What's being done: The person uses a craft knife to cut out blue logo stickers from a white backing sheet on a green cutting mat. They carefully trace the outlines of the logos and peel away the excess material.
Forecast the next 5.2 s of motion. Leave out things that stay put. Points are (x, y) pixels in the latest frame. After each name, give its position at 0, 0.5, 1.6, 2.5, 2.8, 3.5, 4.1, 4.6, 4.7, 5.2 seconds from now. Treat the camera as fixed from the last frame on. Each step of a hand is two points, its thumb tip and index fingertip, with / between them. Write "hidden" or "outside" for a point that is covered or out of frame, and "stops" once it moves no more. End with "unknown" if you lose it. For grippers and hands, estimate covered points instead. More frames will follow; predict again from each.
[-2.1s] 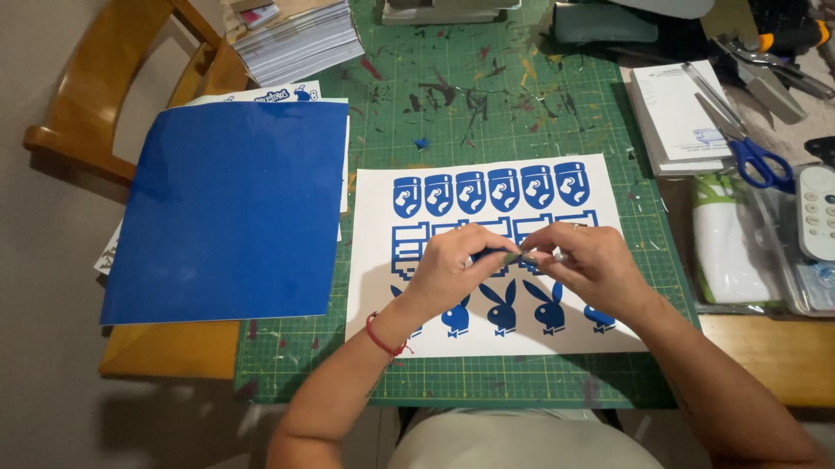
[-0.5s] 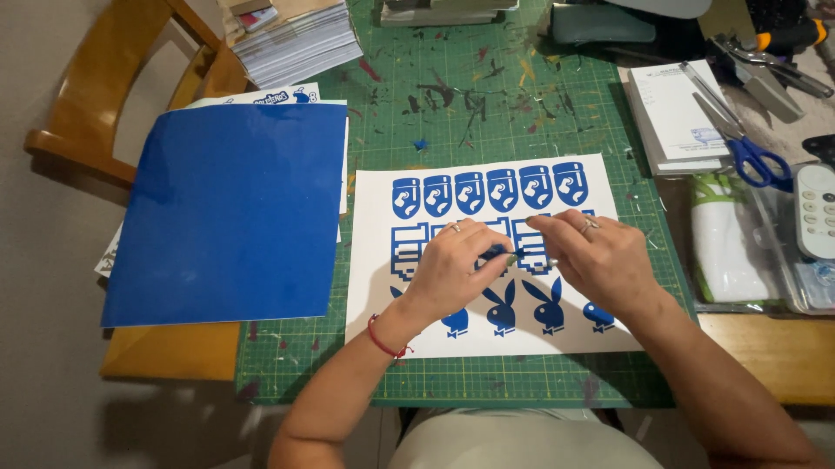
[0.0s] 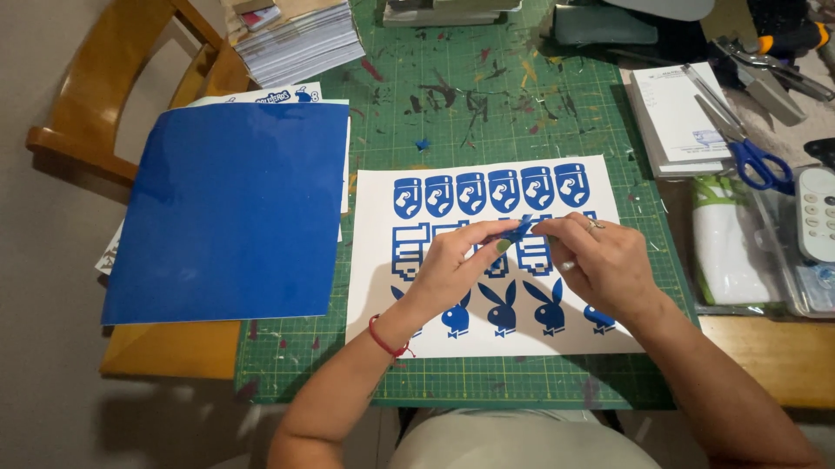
silver craft knife: (566, 266) (559, 275) (579, 269) (561, 290) (595, 254) (593, 253) (594, 253) (600, 256) (607, 257) (558, 293)
crumpled wad of blue vinyl: (517, 232) (528, 223) (536, 250) (519, 267) (544, 233) (545, 232) (546, 231) (550, 230) (551, 231) (517, 261)
left hand: (504, 242)/(518, 222) (496, 237)/(523, 206) (531, 273)/(518, 202) (520, 268)/(519, 227) (513, 258)/(522, 246) (510, 255)/(498, 254) (507, 245)/(510, 245) (494, 251)/(487, 251) (473, 244)/(482, 276) (482, 253)/(479, 370)
right hand: (557, 234)/(537, 232) (541, 248)/(529, 230) (538, 254)/(528, 242) (531, 274)/(514, 261) (560, 235)/(545, 222) (557, 230)/(543, 221) (559, 231)/(544, 218) (560, 230)/(547, 216) (560, 229)/(550, 217) (517, 270)/(510, 248)

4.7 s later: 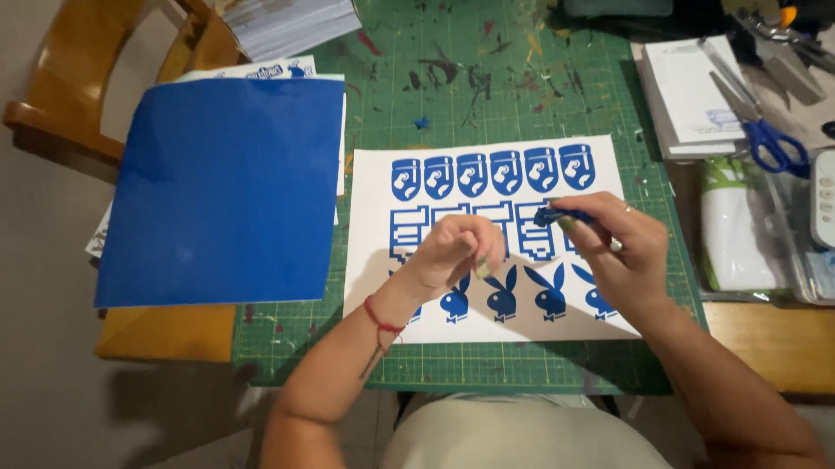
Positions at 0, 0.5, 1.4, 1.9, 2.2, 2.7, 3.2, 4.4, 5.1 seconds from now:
silver craft knife: (613, 245) (562, 281) (549, 290) (538, 279) (554, 270) (541, 283) (561, 266) hidden (600, 254)
crumpled wad of blue vinyl: (556, 216) (519, 247) (527, 261) (524, 252) (523, 253) (526, 255) (529, 251) (515, 227) (555, 230)
left hand: (474, 230)/(482, 263) (483, 239)/(478, 360) (497, 240)/(517, 355) (499, 238)/(562, 312) (495, 239)/(532, 350) (499, 240)/(547, 331) (502, 241)/(538, 347) (512, 234)/(518, 214) (528, 257)/(537, 223)
right hand: (565, 215)/(555, 202) (519, 258)/(512, 235) (514, 258)/(508, 244) (519, 259)/(511, 236) (523, 248)/(503, 239) (525, 259)/(515, 238) (527, 241)/(513, 243) (545, 238)/(513, 215) (576, 231)/(565, 221)

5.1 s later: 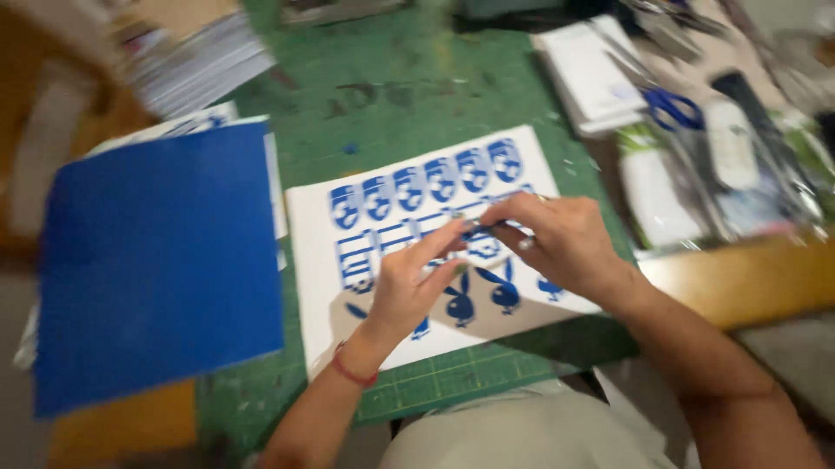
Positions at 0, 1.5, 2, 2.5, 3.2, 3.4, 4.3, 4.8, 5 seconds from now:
silver craft knife: (526, 242) hidden hidden hidden (632, 165) (691, 220) (637, 229) (637, 237) (642, 242)
left hand: (462, 259)/(462, 225) (374, 219)/(370, 198) (398, 258)/(399, 239) (394, 255)/(400, 245) (381, 264)/(370, 272) (337, 275)/(348, 291) (344, 181)/(339, 168) (324, 143)/(336, 145) (318, 129)/(328, 132)

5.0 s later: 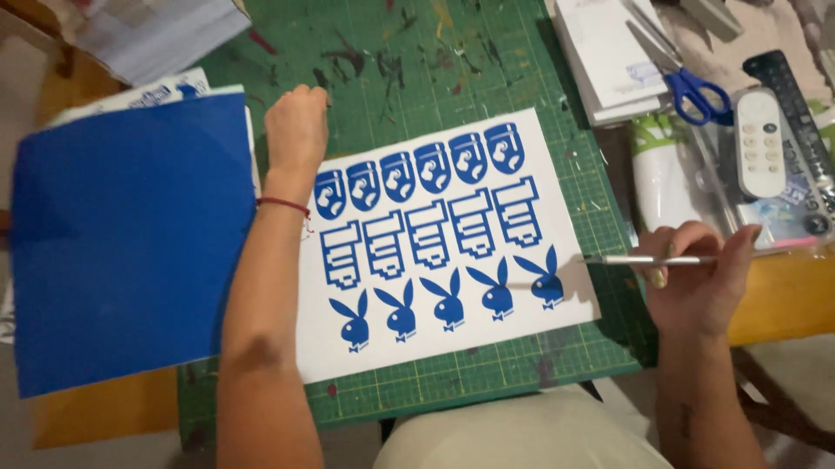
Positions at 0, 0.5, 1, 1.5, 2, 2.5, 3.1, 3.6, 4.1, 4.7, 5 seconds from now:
silver craft knife: (652, 261) (657, 264) (666, 266) (664, 266) (661, 267) (658, 266) (657, 267) (655, 269) (648, 267) (642, 265) (600, 272)
left hand: (306, 109)/(318, 112) (523, 50)/(543, 42) (541, 45)/(557, 32) (540, 63)/(552, 64) (540, 59)/(566, 47) (548, 56)/(565, 54) (590, 34)/(619, 8) (616, 69)/(628, 74) (602, 66)/(627, 65) (420, 137)/(402, 129) (378, 169)/(360, 143)
right hand: (750, 225)/(668, 258) (766, 232)/(676, 266) (773, 232)/(680, 267) (767, 234)/(676, 266) (763, 236)/(671, 266) (759, 237)/(669, 265) (758, 240)/(665, 267) (752, 244)/(660, 269) (745, 246)/(653, 269) (736, 239)/(650, 266) (674, 235)/(603, 269)

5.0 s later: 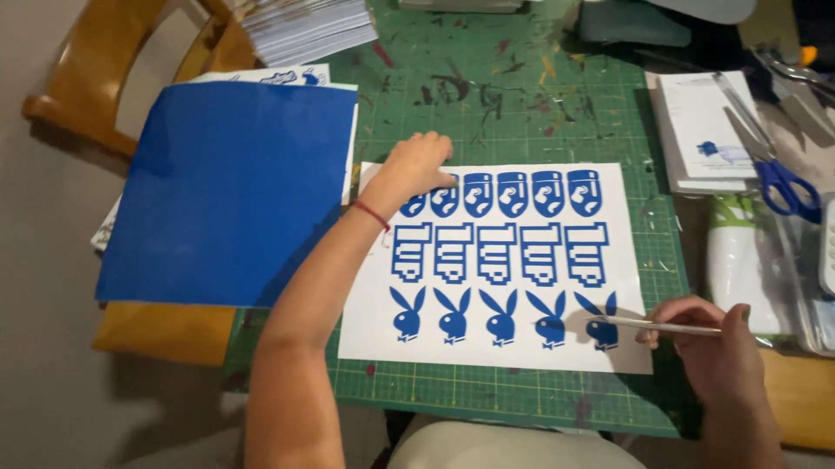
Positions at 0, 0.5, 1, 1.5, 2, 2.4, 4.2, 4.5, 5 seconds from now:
white sheet with blue logo stickers: (496, 257) (496, 264) (334, 170) (282, 181) (282, 181) (282, 181) (282, 181) (282, 181) (287, 176)
glossy blue vinyl sheet: (235, 191) (235, 191) (235, 191) (235, 191) (167, 181) (165, 188) (351, 138) (450, 197) (474, 238)
silver craft knife: (655, 326) (654, 315) (682, 312) (678, 306) (677, 308) (678, 309) (681, 319) (678, 322) (673, 319)
left hand: (455, 182)/(445, 157) (445, 183)/(442, 174) (243, 134)/(243, 126) (129, 187)/(125, 186) (138, 211)/(109, 231) (114, 219)/(95, 222) (171, 39)/outside (303, 167)/(303, 147) (305, 210)/(289, 180)
right hand: (743, 305)/(658, 324) (728, 287)/(657, 313) (738, 314)/(696, 311) (731, 307)/(691, 303) (733, 304)/(689, 303) (735, 299)/(690, 302) (780, 310)/(689, 319) (773, 311)/(685, 322) (748, 313)/(679, 317)

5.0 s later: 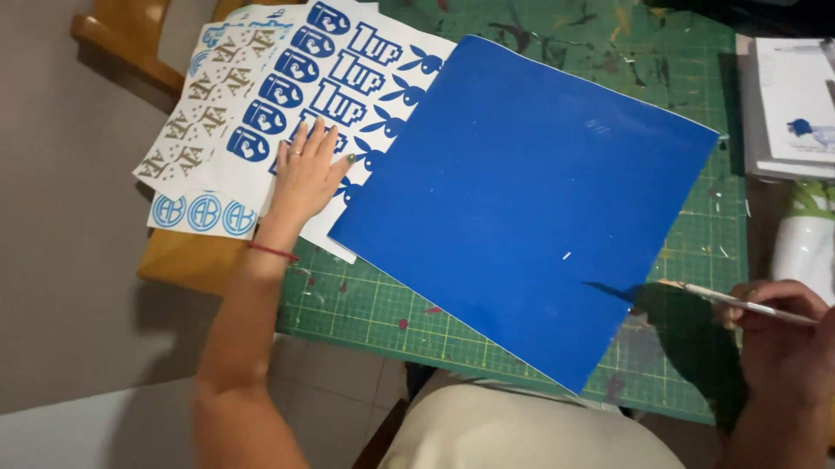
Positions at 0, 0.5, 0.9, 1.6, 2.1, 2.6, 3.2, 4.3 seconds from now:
white sheet with blue logo stickers: (333, 120) (321, 127) (321, 127) (321, 127) (322, 125) (315, 139) (256, 119) (364, 143)
silver craft knife: (741, 305) (741, 298) (738, 293) (734, 294) (734, 295) (736, 295) (746, 293) (817, 282)
white strip with gold AFA stickers: (206, 107) (206, 107) (221, 97) (344, 131) (344, 131) (313, 128) (250, 106) (337, 115)
left hand: (351, 156)/(336, 124) (268, 126)/(222, 101) (237, 129)/(207, 125) (269, 115)/(230, 115) (274, 125)/(226, 112) (224, 126)/(210, 121) (174, 135)/(162, 140) (521, 298)/(534, 232)
right hand: outside/(746, 304) (808, 310)/(759, 299) (794, 301)/(752, 294) (790, 299)/(752, 295) (796, 300)/(751, 293) (793, 301)/(751, 293) (824, 308)/(761, 293) outside

